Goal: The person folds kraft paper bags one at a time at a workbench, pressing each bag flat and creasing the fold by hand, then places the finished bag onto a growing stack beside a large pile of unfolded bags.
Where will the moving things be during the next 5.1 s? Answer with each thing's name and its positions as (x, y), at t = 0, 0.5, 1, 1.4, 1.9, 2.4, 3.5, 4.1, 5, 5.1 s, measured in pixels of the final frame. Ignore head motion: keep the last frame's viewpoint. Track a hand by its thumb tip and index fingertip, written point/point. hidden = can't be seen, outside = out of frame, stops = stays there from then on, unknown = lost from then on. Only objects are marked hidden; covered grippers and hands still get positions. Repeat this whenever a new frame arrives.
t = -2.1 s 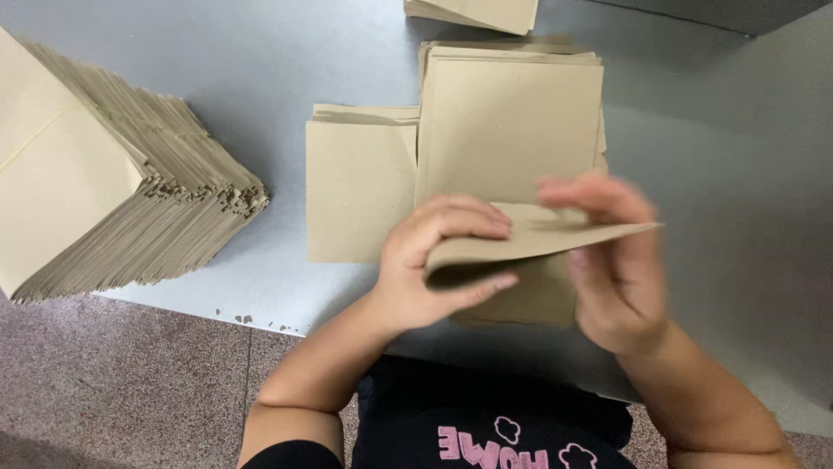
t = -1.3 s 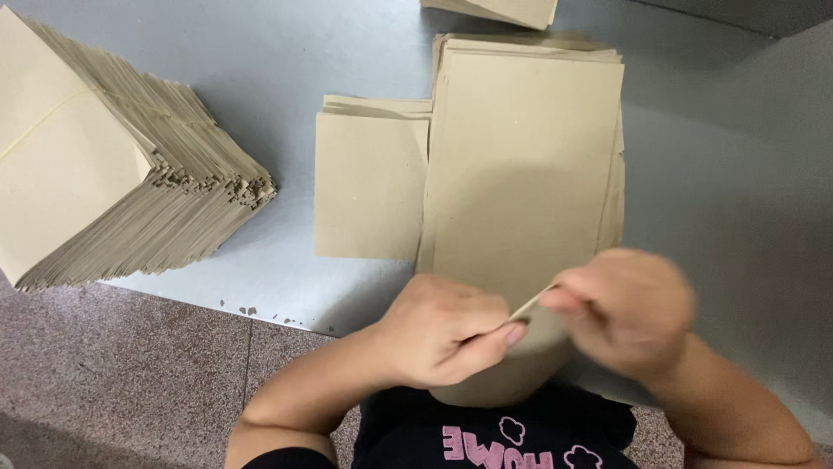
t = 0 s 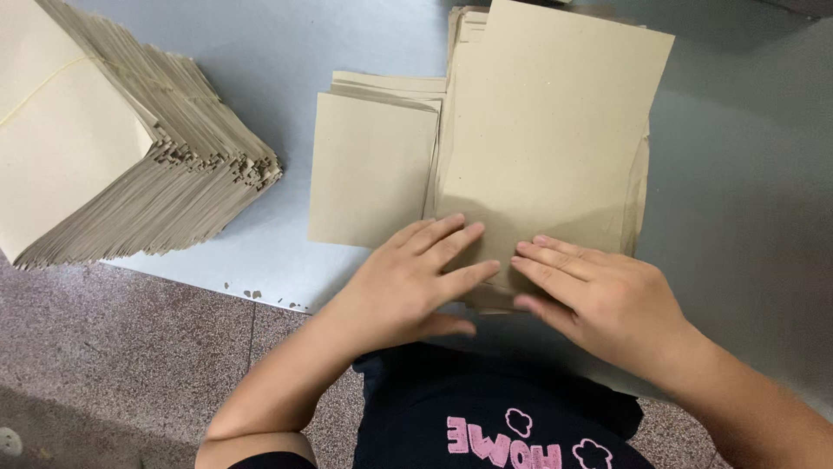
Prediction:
kraft paper bag: (557, 150) (515, 213) (546, 215) (566, 242) (547, 247) (560, 294) (372, 194) stops
left hand: (461, 316)/(484, 265) (489, 312)/(381, 147) (522, 280)/(466, 146) (519, 265)/(528, 217) (501, 245)/(501, 235) (498, 321)/(459, 330) (450, 297)/(481, 261) (450, 300)/(466, 262) (461, 308)/(461, 268) (463, 301)/(462, 267)
right hand: (519, 302)/(513, 258) (592, 303)/(580, 282) (565, 269)/(600, 199) (565, 278)/(605, 174) (596, 244)/(609, 220) (613, 220)/(625, 232) (511, 307)/(507, 249) (507, 303)/(505, 251) (514, 308)/(506, 256) (513, 308)/(507, 256)

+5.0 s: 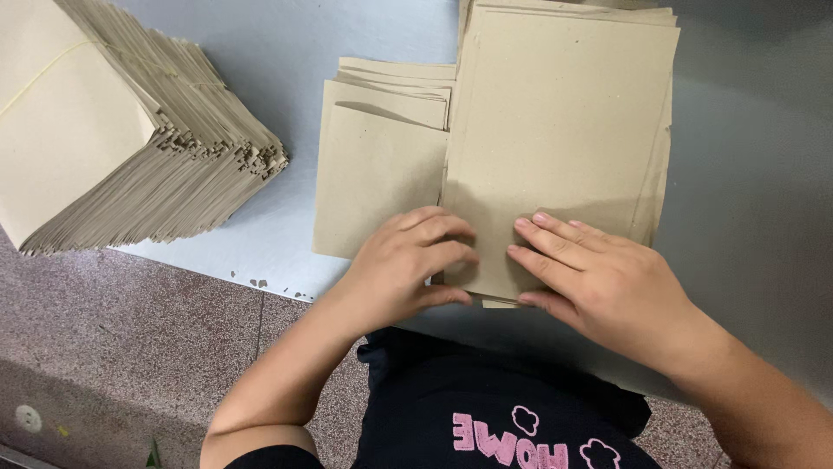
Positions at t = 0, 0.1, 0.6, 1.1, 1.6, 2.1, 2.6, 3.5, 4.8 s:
kraft paper bag: (557, 154) (557, 154) (556, 155) (508, 194) (550, 220) (542, 276) (495, 289) (376, 176) (376, 176)
left hand: (466, 300)/(468, 261) (469, 293)/(469, 259) (454, 283)/(466, 265) (504, 276)/(487, 179) (507, 231)/(509, 198) (524, 295)/(519, 290) (439, 255)/(441, 234) (469, 293)/(492, 256) (445, 286)/(456, 270)
right hand: (521, 301)/(514, 249) (520, 302)/(514, 249) (516, 305)/(516, 249) (566, 287)/(558, 265) (612, 230)/(594, 206) (547, 261)/(575, 248) (541, 254)/(571, 226) (511, 299)/(513, 255) (519, 302)/(511, 254)

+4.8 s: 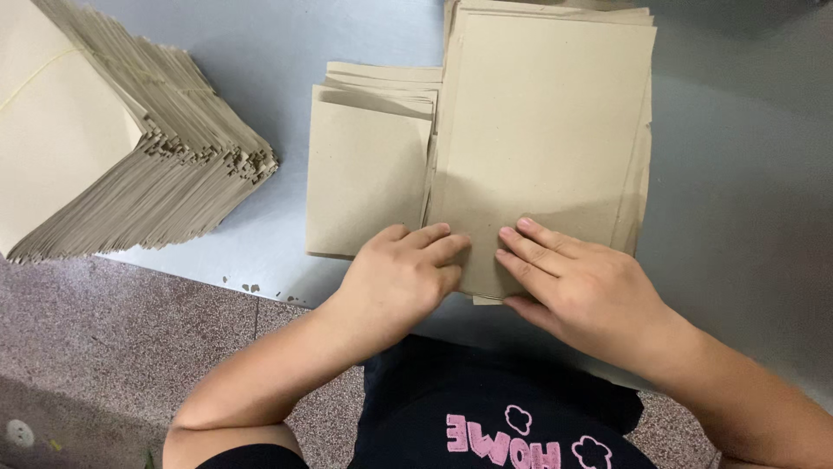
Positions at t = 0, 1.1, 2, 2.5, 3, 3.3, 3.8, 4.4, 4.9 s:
kraft paper bag: (541, 154) (540, 152) (541, 151) (542, 150) (543, 154) (543, 154) (559, 248) (538, 253) (631, 270)
left hand: (438, 287)/(448, 271) (459, 276)/(452, 262) (462, 282)/(457, 271) (462, 294)/(459, 274) (443, 286)/(444, 277) (461, 266)/(463, 239) (507, 268)/(505, 226) (494, 256)/(476, 265) (465, 323)/(451, 323)
right hand: (511, 302)/(502, 254) (516, 281)/(511, 264) (499, 297)/(510, 266) (507, 296)/(508, 268) (509, 292)/(505, 261) (503, 284)/(504, 248) (599, 240)/(643, 154) (570, 263)/(596, 216) (664, 221)/(702, 203)

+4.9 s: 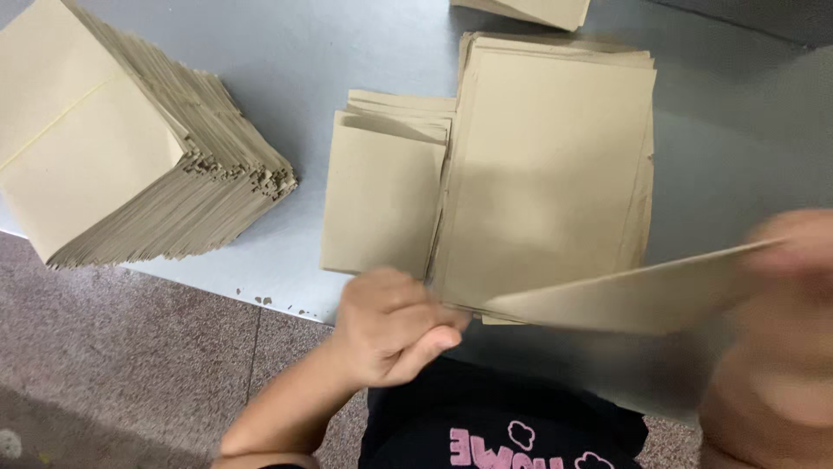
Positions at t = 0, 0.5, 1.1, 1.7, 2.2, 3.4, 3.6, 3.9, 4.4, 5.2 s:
kraft paper bag: (638, 294) (381, 205) (377, 205) (377, 205) (377, 205) (377, 205) (377, 205) (377, 205) (377, 205) hidden
kraft paper bag: (547, 180) (547, 180) (547, 180) (547, 180) (554, 184) (550, 269) (544, 279) (531, 330) (526, 320) (366, 196)
left hand: (475, 342)/(460, 342) (329, 201)/(301, 158) (461, 311)/(481, 294) (457, 312)/(463, 299) (456, 297)/(461, 282) (512, 285)/(489, 256) (488, 286)/(476, 278) (533, 338)/(512, 334) (481, 346)/(478, 284) (459, 317)/(480, 294)
right hand: (668, 248)/(704, 232) (510, 316)/(510, 266) (521, 312)/(514, 278) (518, 310)/(513, 279) (506, 319)/(510, 279) (579, 271)/(568, 254) (584, 264)/(581, 245) (542, 317)/(569, 302) (611, 275)/(632, 253) (499, 311)/(502, 292)

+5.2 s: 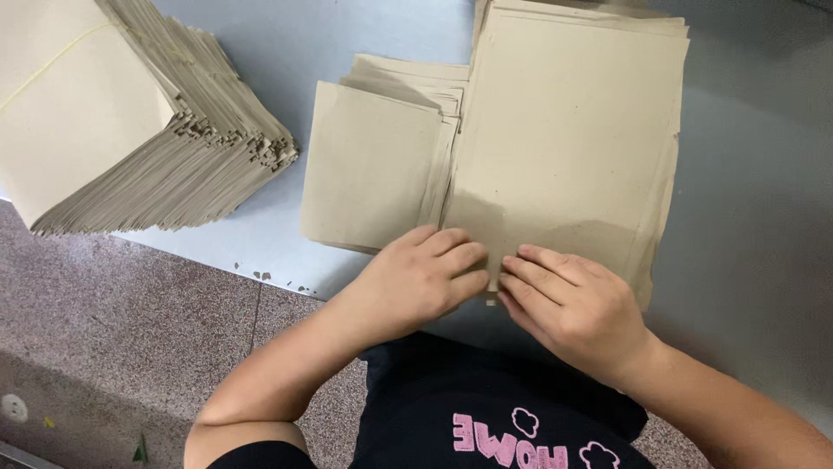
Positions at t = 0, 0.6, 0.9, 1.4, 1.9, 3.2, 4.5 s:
kraft paper bag: (566, 159) (573, 156) (539, 260) (555, 240) (535, 302) (370, 167) (370, 167)
kraft paper bag: hidden hidden (580, 137) (580, 137) (580, 137) (569, 155) (560, 225)
left hand: (462, 298)/(485, 275) (482, 272)/(481, 235) (514, 307)/(520, 210) (519, 258)/(502, 215) (539, 319)/(493, 319) (447, 287)/(475, 243) (541, 258)/(515, 171)
right hand: (504, 293)/(508, 274) (518, 285)/(521, 267) (624, 281)/(633, 269) (608, 238)/(592, 221) (551, 278)/(579, 273) (517, 282)/(520, 268) (625, 235)/(725, 144)

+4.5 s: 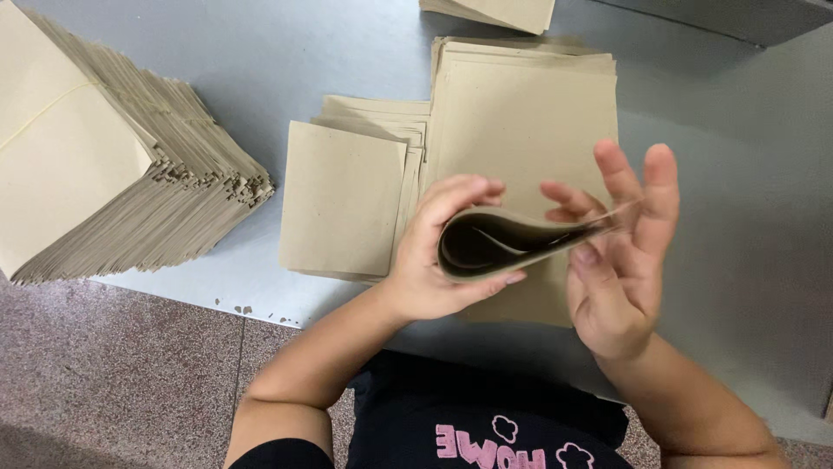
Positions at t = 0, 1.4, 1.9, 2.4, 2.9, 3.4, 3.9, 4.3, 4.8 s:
kraft paper bag: (521, 241) (344, 202) stops
kraft paper bag: (521, 150) (521, 150) (521, 150) (521, 150) (519, 178) (521, 180) (533, 186) (497, 236) (519, 217)
left hand: (511, 273)/(477, 193) (305, 233)/(283, 248) (464, 319)/(476, 287) (456, 304)/(467, 286) (452, 316)/(467, 301) (469, 321)/(478, 305) (481, 307)/(481, 299) (492, 306)/(455, 181) (495, 244)/(490, 199)
right hand: (584, 246)/(660, 160) (509, 351)/(523, 359) (501, 273)/(499, 283) (442, 364)/(441, 353) (515, 319)/(505, 273) (524, 325)/(506, 275) (536, 319)/(529, 279) (589, 288)/(575, 278) (542, 229)/(551, 177)

